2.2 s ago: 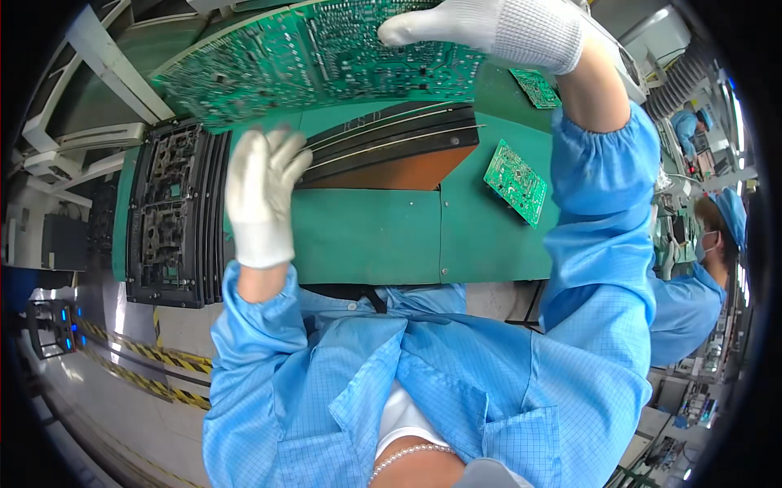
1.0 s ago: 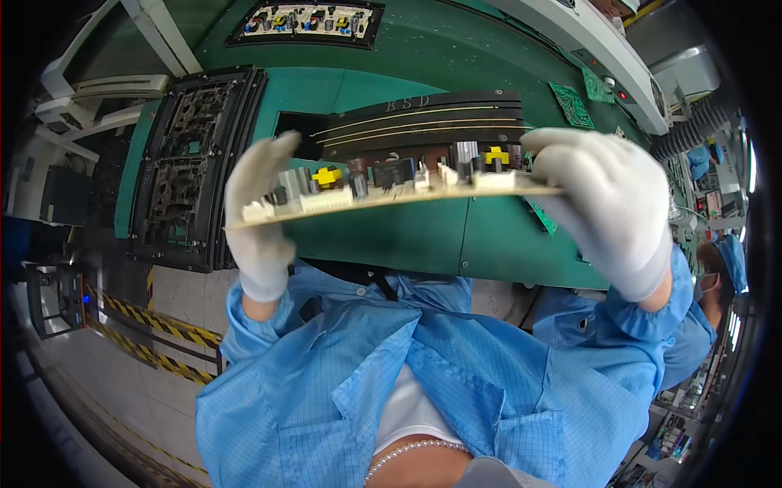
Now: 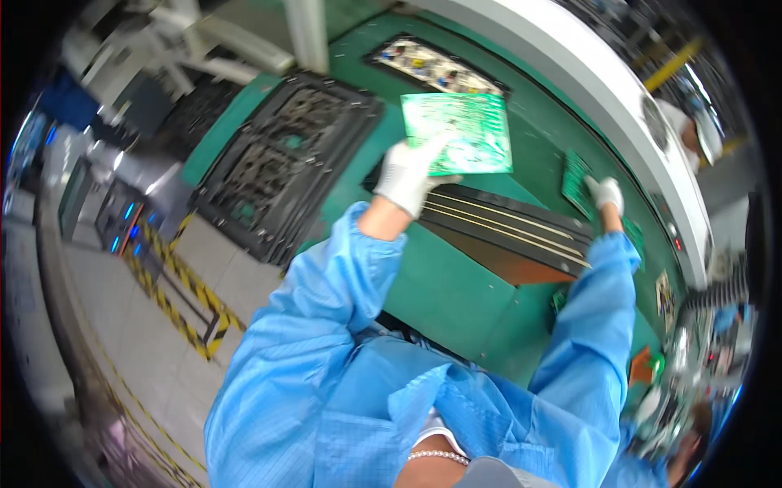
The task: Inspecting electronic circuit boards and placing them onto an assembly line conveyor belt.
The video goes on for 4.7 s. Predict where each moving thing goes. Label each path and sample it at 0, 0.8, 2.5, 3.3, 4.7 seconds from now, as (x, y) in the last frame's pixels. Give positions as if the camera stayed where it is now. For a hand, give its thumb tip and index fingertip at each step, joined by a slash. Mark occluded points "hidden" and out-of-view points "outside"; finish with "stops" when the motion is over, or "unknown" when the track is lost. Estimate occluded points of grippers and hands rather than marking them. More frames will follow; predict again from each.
green circuit board: (458, 132) (547, 120) (547, 141) stops
stack of black carrier trays: (283, 165) (283, 165) (183, 236) (150, 331) hidden
black carrier tray: (437, 68) (437, 68) (437, 68) (437, 68) (471, 90)
green circuit board: (466, 82) (466, 82) (466, 82) (466, 82) (481, 98)
green circuit board: (409, 56) (409, 56) (409, 56) (409, 56) (424, 67)
left hand: (451, 150)/(449, 136) (166, 223)/(146, 216) (163, 307)/(165, 303) (156, 364)/(170, 377) (393, 55)/(385, 51)
right hand: (584, 177)/(604, 184) (565, 127)/(558, 130) unknown

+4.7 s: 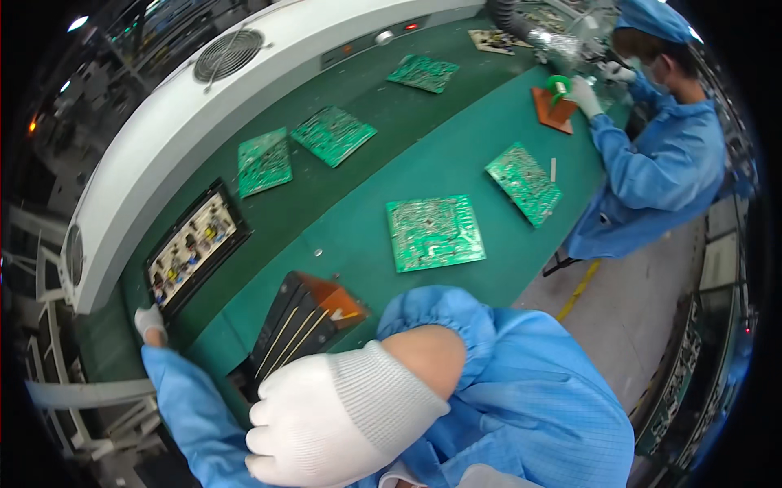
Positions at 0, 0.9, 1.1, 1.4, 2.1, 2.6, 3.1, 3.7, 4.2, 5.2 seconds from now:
black carrier tray: (195, 248) (193, 360) (208, 403) (213, 423) (217, 434) (217, 439) (223, 457) outside outside outside
green circuit board: (210, 224) (199, 316) (207, 361) (209, 405) (212, 422) (205, 411) (209, 402) (208, 421) stops
green circuit board: (175, 268) (184, 381) (205, 430) (221, 446) (236, 453) (236, 452) (249, 463) (254, 469) stops
left hand: (159, 296)/(155, 301) (168, 419)/(178, 414) (206, 471)/(210, 460) outside (283, 486)/outside outside/(270, 483) outside outside outside outside
right hand: (312, 486)/(292, 450) outside/(285, 464) outside/(287, 453) (312, 480)/(285, 449) (304, 476)/(283, 444) (290, 475)/(277, 445) (291, 468)/(281, 449) (297, 481)/(269, 476) (295, 479)/(278, 486) (254, 445)/(242, 436)

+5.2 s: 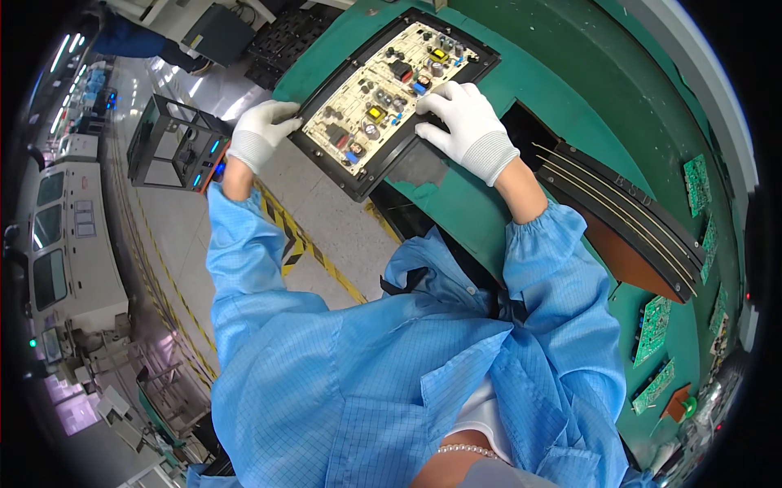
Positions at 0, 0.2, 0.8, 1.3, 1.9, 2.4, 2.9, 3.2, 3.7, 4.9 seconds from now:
black carrier tray: (389, 98) (387, 97) (387, 95) (400, 98) (390, 91) (417, 72) (414, 67) (412, 65) (422, 65) (414, 95)
green circuit board: (423, 61) (423, 61) (423, 61) (423, 61) (423, 61) (445, 61) (443, 54) (442, 53) (442, 37) (519, 14)
green circuit board: (354, 126) (354, 126) (354, 126) (354, 126) (354, 126) (404, 89) (402, 86) (401, 83) (403, 78) (413, 19)
left hand: (298, 121)/(293, 105) (329, 71)/(322, 58) (352, 62)/(351, 47) (415, 19)/(398, 12) (404, 26)/(407, 14) (436, 30)/(435, 26) (418, 41)/(421, 28) (416, 37)/(419, 30) (430, 21)/(433, 8) (386, 49)/(387, 10)
right hand: (423, 126)/(428, 108) (459, 86)/(466, 59) (464, 75)/(473, 59) (460, 97)/(472, 76) (444, 89)/(448, 91) (451, 78)/(455, 74) (439, 79)/(447, 71) (437, 79)/(443, 70) (438, 79)/(447, 75) (433, 67)/(504, 22)

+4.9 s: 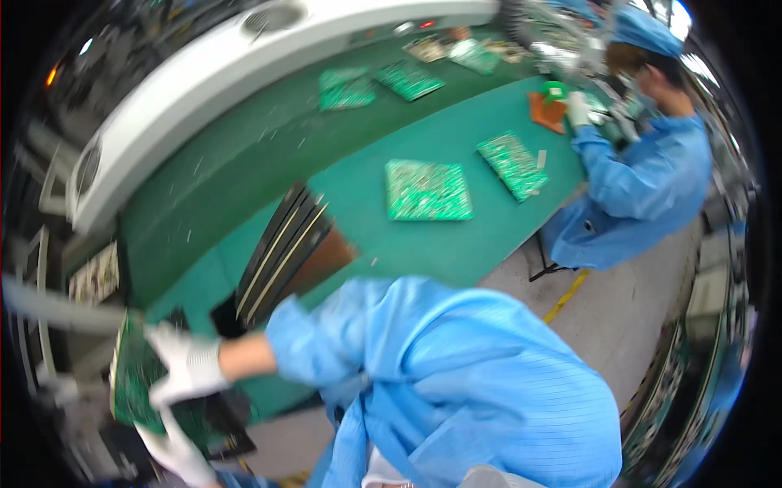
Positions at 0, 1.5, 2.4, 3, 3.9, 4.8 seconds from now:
green circuit board: (134, 348) (304, 291) (227, 245) (232, 244) (311, 272) (275, 132)
green circuit board: (141, 400) (247, 336) (190, 325) (196, 321) (257, 353) (186, 266)
left hand: (158, 412)/(137, 398) (273, 341)/(262, 315) (262, 353)/(258, 341) (273, 354)/(267, 344) (225, 408)/(213, 392) (174, 280)/(175, 270)
right hand: (164, 406)/(146, 333) (402, 351)/(356, 320) (212, 243)/(206, 225) (217, 240)/(214, 219) (347, 300)/(312, 294) (265, 115)/(272, 101)

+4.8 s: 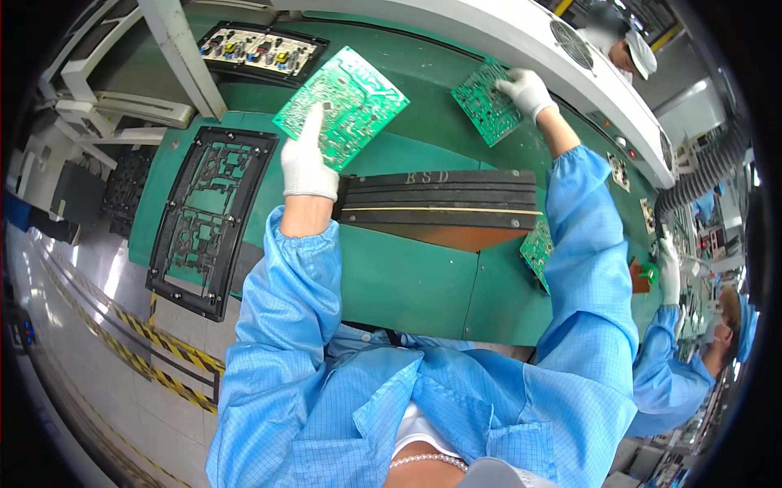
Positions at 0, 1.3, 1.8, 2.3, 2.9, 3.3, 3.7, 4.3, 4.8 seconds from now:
green circuit board: (491, 101) (511, 127) stops
green circuit board: (341, 107) (426, 81) (448, 105) stops
black carrier tray with circuit panel: (259, 52) (259, 52) (259, 58) (276, 55) (304, 52) (318, 70) (273, 149) (184, 225) (198, 211)
thin beige board edge strip: (440, 210) (440, 210) (440, 210) (437, 209) (424, 219) (406, 219) (383, 288) hidden hidden
left hand: (316, 106)/(321, 100) (326, 110)/(325, 117) (277, 67)/(280, 73) (266, 57)/(271, 63) (263, 52)/(264, 56) (258, 66)/(263, 72) (201, 179)/(200, 165) (128, 246)/(138, 241) (149, 221)/(159, 220)
right hand: (496, 82)/(506, 78) (439, 83)/(453, 89) (475, 243)/(473, 197) (431, 225)/(449, 215) (426, 209)/(442, 205) (440, 202)/(442, 199) (410, 275)/(417, 273) (325, 191)/(325, 171) (233, 241)/(244, 244)

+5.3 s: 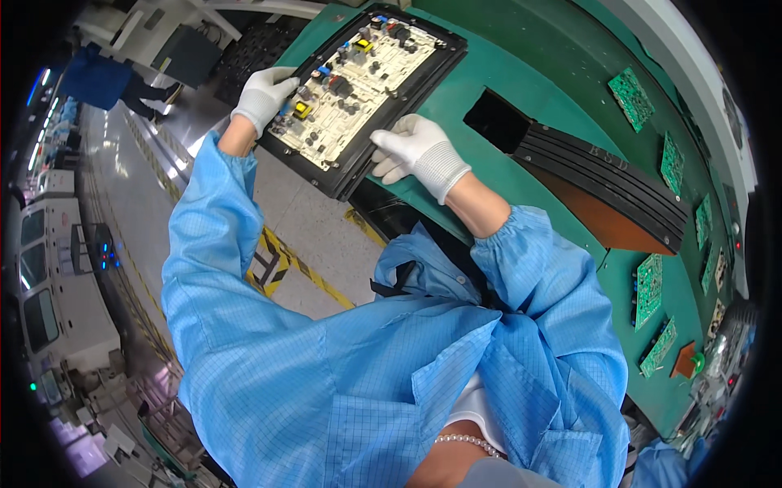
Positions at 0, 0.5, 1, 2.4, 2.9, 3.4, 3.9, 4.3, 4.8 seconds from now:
left hand: (294, 81)/(291, 71) (254, 97)/(256, 87) (286, 181)/(291, 150) (313, 68)/(303, 59) (346, 22)/(336, 12) (371, 15)/(356, 9) (406, 26)/(389, 18) (429, 54)/(414, 40) (433, 45)/(419, 43)
right hand: (370, 135)/(384, 142) (351, 164)/(357, 138) (342, 192)/(329, 164) (384, 117)/(387, 101) stops

